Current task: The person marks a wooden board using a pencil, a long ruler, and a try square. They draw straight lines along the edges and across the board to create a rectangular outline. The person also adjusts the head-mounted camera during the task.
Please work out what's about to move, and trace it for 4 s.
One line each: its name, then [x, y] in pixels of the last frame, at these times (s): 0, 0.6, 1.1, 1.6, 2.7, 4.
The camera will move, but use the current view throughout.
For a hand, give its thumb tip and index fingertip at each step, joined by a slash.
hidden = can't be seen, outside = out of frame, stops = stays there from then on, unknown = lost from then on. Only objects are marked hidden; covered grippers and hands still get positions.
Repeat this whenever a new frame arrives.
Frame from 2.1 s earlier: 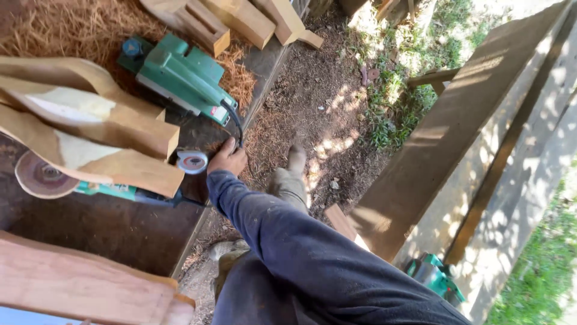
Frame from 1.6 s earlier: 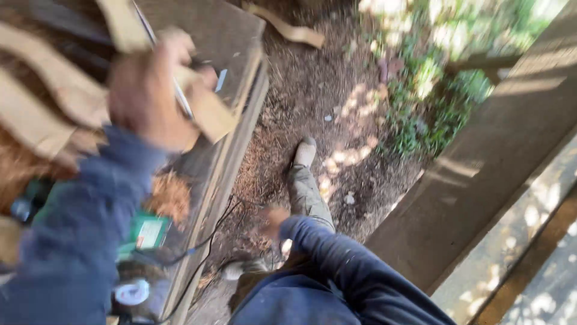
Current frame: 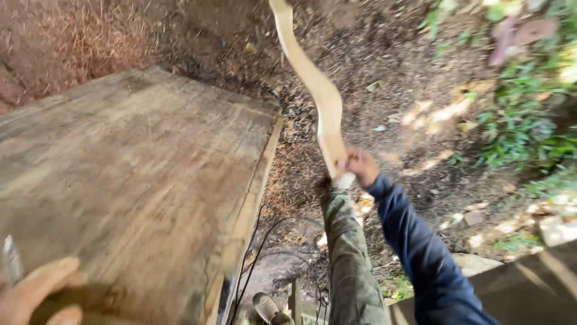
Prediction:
pencil: [12, 260] [202, 179] outside outside outside outside
curved wooden furniture leg: [320, 90] outside outside outside outside outside
left hand: [76, 304]/[69, 266] [242, 194]/[212, 194] outside outside outside outside
right hand: [341, 166]/[334, 160] outside/[351, 301] outside/[377, 294] [337, 247]/[327, 233] outside outside

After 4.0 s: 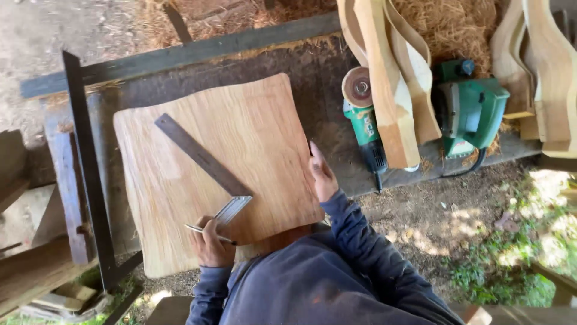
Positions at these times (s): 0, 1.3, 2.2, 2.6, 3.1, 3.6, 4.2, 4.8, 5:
pencil: [210, 235] [238, 236] [99, 290] outside outside [164, 295] [194, 279] [201, 274] [200, 273]
small try square with silver handle: [215, 168] [251, 186] [358, 149] [332, 158] [314, 156] stops
long black L-shaped steel ruler: [88, 172] [88, 172] [100, 199] [39, 262] [95, 217] [173, 169] [198, 165] [196, 162] [196, 160]
wavy-edged wooden board with pencil lines: [219, 170] [232, 176] [228, 161] stops
left hand: [219, 226]/[213, 220] [246, 238]/[243, 231] [106, 278]/[104, 283] outside [63, 313]/[70, 316] [166, 281]/[166, 279] [210, 270]/[189, 268] [216, 271]/[197, 264] [216, 271]/[196, 263]
right hand: [312, 163]/[312, 146] [301, 202]/[298, 191] [373, 178]/[372, 171] [328, 194]/[330, 187] outside/[227, 281] [295, 293]/[296, 270] [177, 174]/[174, 133] [166, 169]/[163, 126] [164, 170]/[164, 126]

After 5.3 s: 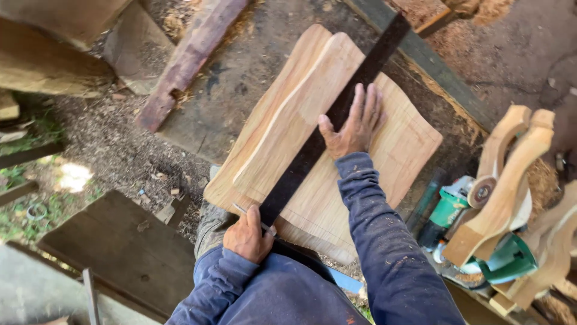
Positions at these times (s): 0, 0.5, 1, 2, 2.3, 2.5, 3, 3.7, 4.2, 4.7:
pencil: [254, 219] [255, 217] [259, 217] [245, 78] [282, 77] [338, 78] [357, 76] [303, 147] [258, 211] [270, 189]
long black L-shaped steel ruler: [329, 126] [335, 121] [334, 122] [330, 129] [332, 129] [335, 128] [328, 133] [323, 135] [322, 137] [328, 132]
left hand: [274, 230]/[258, 206] [274, 226]/[258, 207] [284, 224]/[260, 204] [256, 100]/[233, 100] [299, 74]/[297, 71] [341, 81]/[348, 73] [357, 81]/[367, 67] [313, 149]/[316, 141] [264, 215]/[268, 201] [282, 187]/[288, 174]
right hand: [321, 114]/[363, 85] [323, 114]/[366, 84] [322, 115]/[359, 84] [332, 113]/[360, 89] [334, 113]/[362, 90] [334, 112]/[362, 89] [332, 117]/[362, 90] [329, 115]/[356, 93] [336, 114]/[355, 92] [341, 116]/[359, 92]

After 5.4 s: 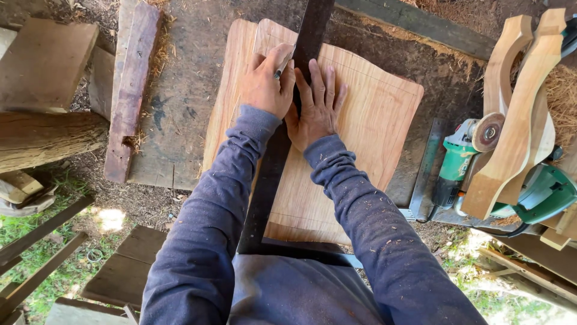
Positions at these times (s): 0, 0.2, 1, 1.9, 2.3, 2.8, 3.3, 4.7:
pencil: [284, 62] [284, 69] [230, 261] [248, 282] [256, 291] [229, 261] [222, 243] [223, 245]
long black L-shaped steel ruler: [284, 125] [280, 134] [282, 136] [310, 178] [334, 171] [348, 145] [343, 134] [343, 136]
left hand: [290, 66]/[289, 46] [288, 75]/[286, 52] [235, 255]/[227, 245] outside/[291, 297] [267, 301]/[262, 274] [237, 268]/[234, 249] [227, 254]/[227, 232] [228, 254]/[231, 231]
right hand: [290, 104]/[299, 70] [288, 105]/[296, 72] [289, 109]/[298, 77] [307, 292]/[290, 272] [336, 280]/[322, 266] [325, 249]/[319, 247] [321, 233]/[315, 234] [318, 234]/[310, 236]

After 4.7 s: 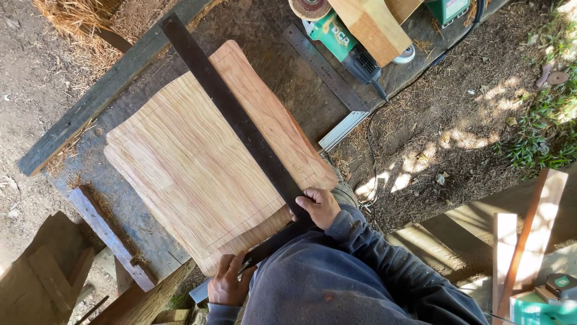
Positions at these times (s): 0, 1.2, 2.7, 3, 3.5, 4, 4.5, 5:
pencil: [244, 265] [244, 267] [241, 269] [197, 249] [213, 87] [212, 74] [263, 139] [308, 197]
long black L-shaped steel ruler: [239, 122] [237, 117] [237, 118] [239, 118] [242, 120] [240, 118] [234, 111] [230, 114]
left hand: [254, 267]/[243, 251] [254, 270]/[242, 253] [255, 271]/[241, 250] [207, 243]/[215, 247] [219, 86]/[218, 80] [219, 74]/[216, 70] [268, 142]/[262, 137] [307, 200]/[303, 194]

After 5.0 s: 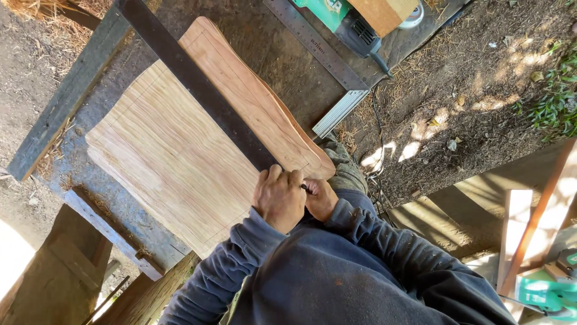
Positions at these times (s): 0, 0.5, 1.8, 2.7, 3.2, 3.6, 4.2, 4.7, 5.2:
pencil: [300, 185] [287, 168] [203, 109] [190, 280] [123, 265] [170, 260] [181, 244] [182, 240] [185, 239]
small try square with silver handle: [325, 52] [325, 52] [325, 52] [325, 52] [325, 52] [325, 52] [339, 40] [368, 73] [359, 140]
long black L-shaped steel ruler: [207, 101] [208, 95] [223, 106] [143, 184] [112, 199] [98, 179] stops
left hand: [300, 188]/[295, 182] [296, 171]/[291, 171] [216, 123]/[208, 99] [201, 270]/[190, 265] [160, 246]/[144, 260] [200, 236]/[173, 244] [204, 229]/[185, 232] [202, 230]/[188, 229] [205, 231]/[192, 230]
right hand: [292, 194]/[290, 194] [295, 191]/[292, 197] [294, 196]/[296, 204] [239, 278]/[224, 266] [374, 163]/[370, 150] [350, 81]/[365, 52] [354, 80]/[369, 52] [403, 93]/[410, 88] [379, 118]/[407, 105]

